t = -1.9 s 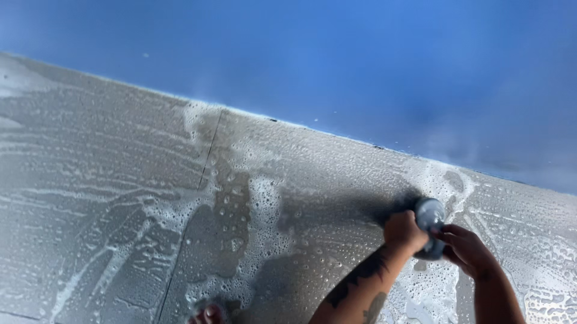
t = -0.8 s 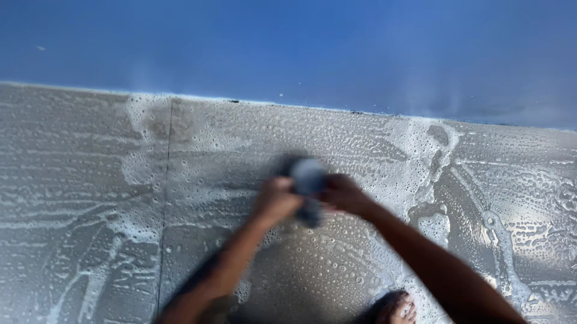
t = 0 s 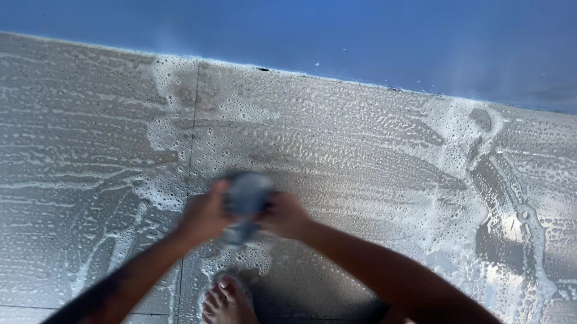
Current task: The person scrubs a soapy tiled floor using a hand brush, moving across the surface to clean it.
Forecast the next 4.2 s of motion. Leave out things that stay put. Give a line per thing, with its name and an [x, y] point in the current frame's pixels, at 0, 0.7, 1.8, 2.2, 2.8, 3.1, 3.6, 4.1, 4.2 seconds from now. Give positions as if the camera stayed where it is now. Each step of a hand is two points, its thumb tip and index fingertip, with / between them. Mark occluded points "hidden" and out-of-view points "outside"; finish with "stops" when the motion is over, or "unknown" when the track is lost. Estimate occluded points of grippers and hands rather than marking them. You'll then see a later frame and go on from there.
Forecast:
gray-blue scrub brush: [245, 205] [416, 216] [437, 211] [434, 206] [411, 215] [303, 211] [228, 237] [454, 272] [440, 271]
left hand: [247, 223]/[235, 194] [417, 232]/[407, 231] [343, 301]/[355, 280] [341, 296]/[354, 274] [420, 236]/[398, 215] [308, 226]/[298, 214] [226, 247]/[212, 234] [451, 279]/[443, 270] [443, 284]/[429, 273]
right hand: [253, 222]/[259, 219] [419, 226]/[417, 217] [453, 223]/[442, 215] [446, 220]/[436, 216] [416, 221]/[420, 211] [306, 230]/[311, 212] [238, 256]/[240, 241] [463, 286]/[457, 273] [448, 285]/[445, 271]

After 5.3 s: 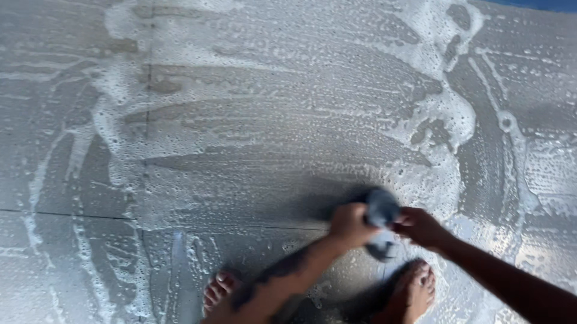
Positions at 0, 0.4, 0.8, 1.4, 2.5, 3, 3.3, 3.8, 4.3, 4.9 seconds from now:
gray-blue scrub brush: [381, 221] [340, 231] [128, 236] [142, 240] [136, 264] [145, 278] [145, 278] [145, 278] [195, 289] [437, 300]
left hand: [383, 235]/[373, 227] [345, 246]/[332, 237] [130, 247]/[123, 242] [137, 248]/[139, 238] [107, 268]/[96, 255] [112, 283]/[105, 261] [113, 279]/[108, 257] [100, 286]/[112, 276] [190, 304]/[186, 293] outside/[420, 314]
right hand: [385, 230]/[389, 222] [349, 242]/[345, 233] [125, 246]/[147, 251] [237, 270]/[228, 242] [226, 297]/[225, 253] [275, 310]/[317, 298] [278, 308]/[318, 296] [174, 269]/[199, 245] [193, 310]/[220, 279] [450, 317]/[448, 289]

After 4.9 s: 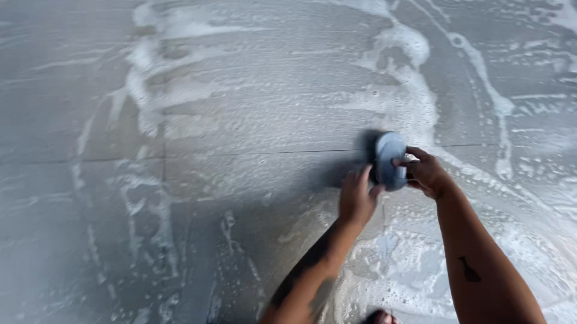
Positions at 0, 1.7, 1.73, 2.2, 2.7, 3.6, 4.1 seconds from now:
gray-blue scrub brush: [390, 161] [182, 221] [182, 221] [182, 221] [182, 221] [228, 158] [398, 186]
right hand: [399, 172]/[400, 154] [216, 274]/[189, 267] [217, 275]/[191, 267] [224, 273]/[200, 262] [190, 294]/[198, 293] [239, 169]/[252, 155] [412, 202]/[419, 188]

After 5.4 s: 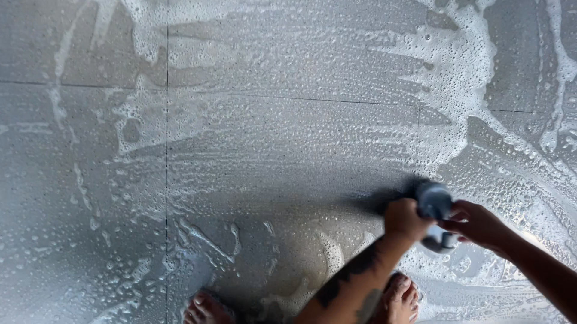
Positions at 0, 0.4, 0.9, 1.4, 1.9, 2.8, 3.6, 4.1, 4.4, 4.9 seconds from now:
gray-blue scrub brush: [435, 214] [346, 211] [134, 225] [419, 204] [330, 186] [394, 180] [153, 160] [303, 129] [441, 130] [215, 102]
left hand: [439, 223]/[425, 222] [348, 226]/[339, 219] [134, 235]/[125, 233] [424, 218]/[413, 208] [330, 207]/[319, 189] [394, 187]/[386, 180] [167, 173]/[143, 150] [308, 141]/[286, 118] [437, 136]/[428, 110] [211, 114]/[199, 93]
right hand: [445, 231]/[445, 219] [359, 230]/[358, 223] [136, 241]/[159, 246] [431, 224]/[424, 216] [342, 205]/[344, 194] [391, 198]/[391, 174] [157, 177]/[162, 132] [317, 142]/[323, 110] [444, 143]/[461, 126] [230, 116]/[242, 91]

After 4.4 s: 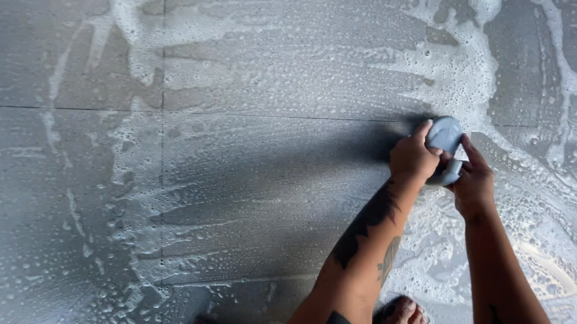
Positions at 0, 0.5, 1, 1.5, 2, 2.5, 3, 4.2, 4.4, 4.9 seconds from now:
gray-blue scrub brush: [444, 148] [213, 124] [226, 148] [438, 193] [170, 215] [326, 211] [423, 250] [117, 292] [124, 288] [124, 291]
left hand: [440, 154]/[429, 127] [204, 135]/[193, 114] [220, 167]/[201, 140] [427, 198]/[422, 171] [166, 233]/[146, 206] [327, 222]/[314, 206] [414, 265]/[407, 246] [109, 308]/[100, 285] [118, 299]/[102, 282] [118, 297]/[98, 283]
right hand: [447, 161]/[464, 142] [225, 136]/[237, 109] [235, 162]/[241, 130] [444, 209]/[457, 186] [181, 235]/[188, 198] [342, 240]/[340, 198] [441, 282]/[446, 237] [209, 300]/[210, 262] [250, 307]/[261, 258] outside/[285, 251]

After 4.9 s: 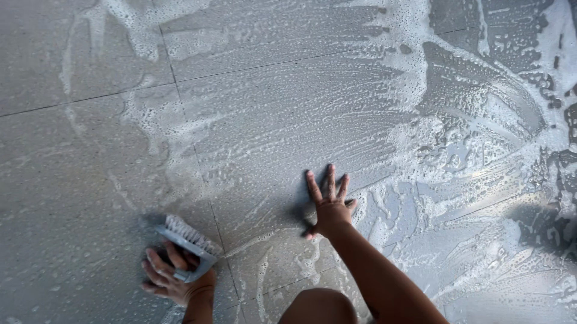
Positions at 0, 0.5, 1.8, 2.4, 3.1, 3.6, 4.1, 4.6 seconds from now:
gray-blue scrub brush: [190, 247] [184, 251] [190, 240] [187, 239] [269, 266] [284, 279] [285, 283] [311, 255]
left hand: [185, 256]/[165, 247] [185, 259]/[165, 253] [251, 313]/[236, 297] [246, 320]/[234, 304] outside/[246, 314] [303, 317]/[281, 304] [295, 307]/[276, 293] [313, 276]/[307, 268]
right hand: [306, 246]/[311, 177] [305, 251]/[310, 177] [310, 251]/[315, 178] [199, 258]/[199, 230] [278, 278]/[276, 258] [303, 281]/[297, 270] [303, 296]/[300, 278] [329, 266]/[321, 252]

